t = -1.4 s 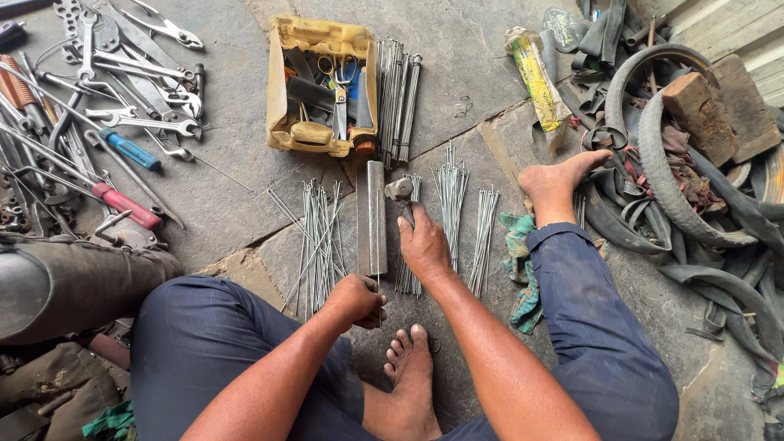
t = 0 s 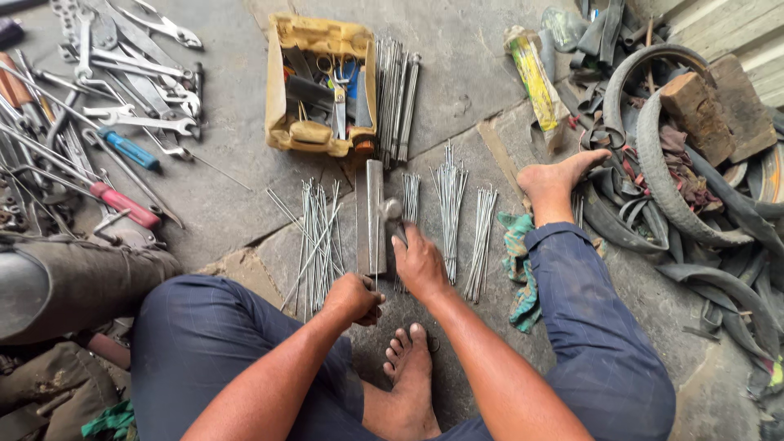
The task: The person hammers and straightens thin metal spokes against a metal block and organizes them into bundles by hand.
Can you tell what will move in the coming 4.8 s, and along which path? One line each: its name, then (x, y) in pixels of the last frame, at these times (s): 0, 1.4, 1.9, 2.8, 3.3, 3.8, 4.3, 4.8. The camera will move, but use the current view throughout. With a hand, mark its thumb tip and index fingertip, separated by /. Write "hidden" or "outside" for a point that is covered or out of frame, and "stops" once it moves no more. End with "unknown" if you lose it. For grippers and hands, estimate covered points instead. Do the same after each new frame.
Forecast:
steel hammer: (397, 228) (397, 244) (414, 240) (412, 230) (396, 240) (396, 243) (393, 266) (417, 274)
right hand: (398, 241)/(402, 234) (400, 257)/(404, 245) (410, 250)/(415, 249) (407, 242)/(413, 243) (397, 251)/(401, 239) (397, 254)/(403, 241) (398, 275)/(402, 265) (415, 286)/(421, 273)

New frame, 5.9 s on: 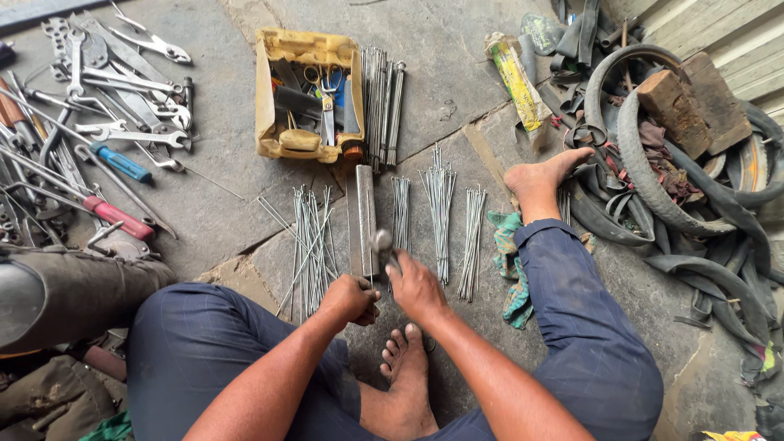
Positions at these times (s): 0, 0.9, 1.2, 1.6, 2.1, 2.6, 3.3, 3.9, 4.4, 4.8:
steel hammer: (388, 255) (443, 307) (463, 343) (458, 382) (458, 382) (439, 362) (447, 324) (384, 234) (386, 222) (452, 321)
thin metal spoke: (370, 243) (367, 244) (379, 252) (389, 278) (388, 276) (367, 250) (369, 245) (367, 239) (367, 239) (308, 262)
left hand: (378, 291)/(377, 299) (379, 289)/(380, 296) (391, 288)/(396, 294) (400, 286)/(403, 270) (389, 311)/(391, 319) (376, 296)/(378, 303) (373, 289)/(377, 295) (372, 287)/(377, 292) (372, 287)/(375, 294) (309, 299)/(306, 292)
right hand: (390, 265)/(394, 253) (420, 273)/(423, 278) (440, 310)/(447, 317) (399, 284)/(394, 272) (402, 257)/(390, 242) (426, 319)/(444, 311) (425, 284)/(436, 283) (386, 244)/(392, 235) (388, 239)/(393, 235) (426, 287)/(430, 292)

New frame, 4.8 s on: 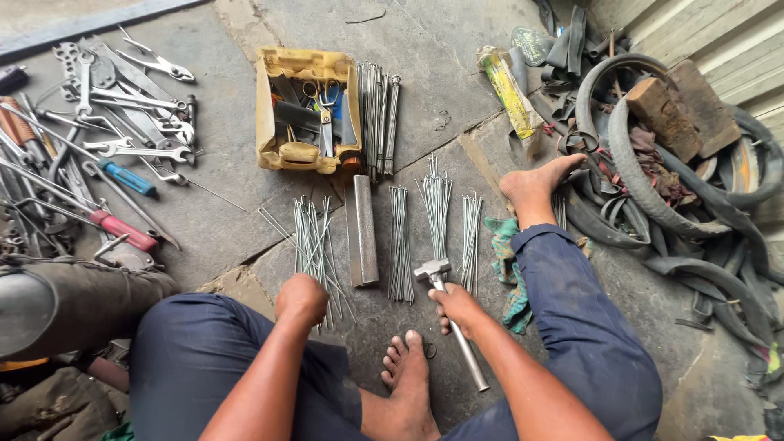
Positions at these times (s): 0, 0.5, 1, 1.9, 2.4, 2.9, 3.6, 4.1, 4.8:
steel hammer: (454, 323) (459, 332) (452, 328) (453, 343) (453, 360) stops
thin metal spoke: hidden hidden hidden hidden hidden (420, 250) (417, 249) (415, 254) (384, 247)
left hand: (312, 304)/(310, 297) (330, 256)/(280, 261) (308, 251)/(304, 245) (329, 247)/(309, 240) (383, 279)/(377, 271) (378, 294)/(371, 291) (377, 295)/(370, 293) (382, 299)/(375, 295) (382, 291)/(383, 295)
right hand: (429, 291)/(434, 296) (441, 304)/(451, 310) (422, 271)/(431, 270) (436, 306)/(440, 299) (401, 272)/(415, 263) (425, 275)/(423, 272) (418, 277)/(420, 274) (412, 274)/(414, 272) (389, 275)/(385, 271)

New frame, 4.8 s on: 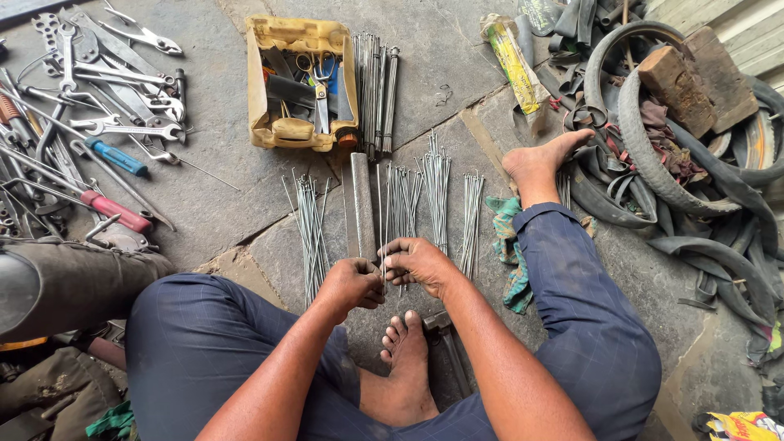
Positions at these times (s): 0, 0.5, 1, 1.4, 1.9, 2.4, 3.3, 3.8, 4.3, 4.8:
thin metal spoke: (381, 230) (402, 235) (400, 237) (390, 250) (411, 269) (418, 274) (406, 294) (411, 292) (374, 265) (372, 263)
left hand: (379, 275)/(381, 279) (378, 294)/(377, 298) (377, 296)/(375, 301) (366, 242)/(379, 252) (412, 281)/(409, 271) (414, 289)/(409, 288) (414, 291)/(411, 288) (411, 298)/(410, 299) (380, 285)/(378, 294) (376, 280)/(376, 283)
right hand: (387, 259)/(382, 254) (400, 246)/(393, 242) (398, 244)/(393, 241) (427, 249)/(412, 247) (426, 252)/(418, 244) (433, 240)/(426, 227) (440, 229)/(435, 233) (443, 220)/(436, 232) (440, 342)/(456, 324) (436, 325)/(450, 315)

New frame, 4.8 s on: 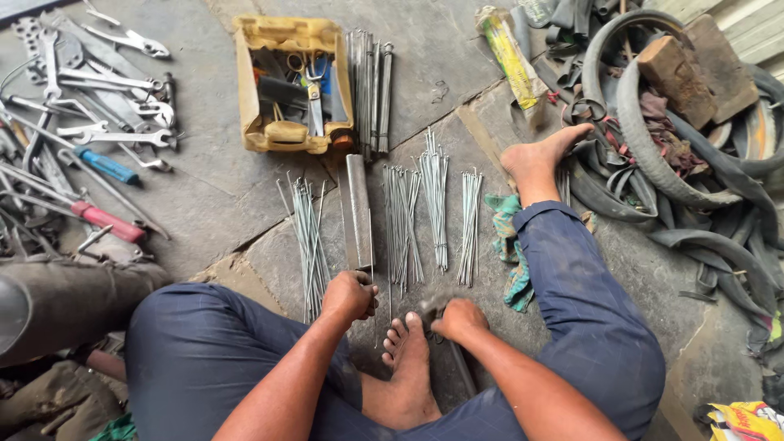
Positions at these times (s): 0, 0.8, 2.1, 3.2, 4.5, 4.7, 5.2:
steel hammer: (453, 343) (379, 216) (388, 222) (370, 219) (446, 297) (468, 320) (464, 316)
thin metal spoke: (371, 267) (364, 244) (365, 242) (362, 242) (372, 259) (371, 253) (346, 238)
left hand: (375, 285)/(375, 287) (372, 282)/(373, 289) (373, 281)/(373, 289) (371, 282)/(372, 289) (375, 264)/(381, 268) (375, 258)/(382, 255) (370, 250)/(373, 245)
right hand: (437, 327)/(451, 317) (382, 226)/(386, 225) (390, 234)/(394, 234) (377, 231)/(383, 227) (417, 269)/(426, 267) (435, 293)/(439, 299) (435, 309)/(436, 305)

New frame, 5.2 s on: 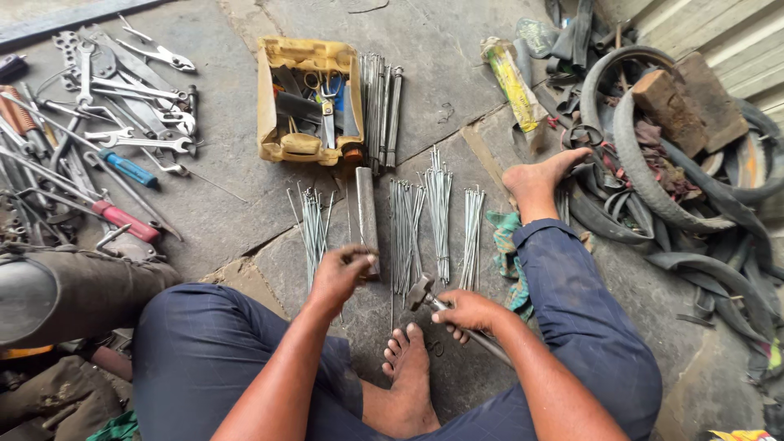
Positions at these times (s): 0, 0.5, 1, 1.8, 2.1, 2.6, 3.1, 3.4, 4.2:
steel hammer: (462, 322) (480, 318) (479, 345) (472, 348) stops
loose pile of metal spokes: (314, 241) (314, 258) (312, 256) stops
small bunch of metal spokes: hidden hidden hidden (407, 241) (409, 242) (384, 261) (368, 280) (368, 270) (330, 271)
left hand: (371, 257)/(375, 253) (302, 239)/(313, 239) (310, 254)/(325, 241) (375, 318)/(373, 314) (365, 305)/(364, 301) (368, 281)/(370, 276) (367, 280)/(368, 281) (367, 281)/(370, 283) (330, 273)/(335, 270)
right hand: (434, 318)/(435, 315) (454, 330)/(450, 320) (448, 364)/(450, 366) (408, 267)/(415, 266) (410, 273)/(409, 269) (393, 301)/(389, 298) (374, 323)/(373, 320) (379, 303)/(377, 306) (400, 215)/(402, 213)

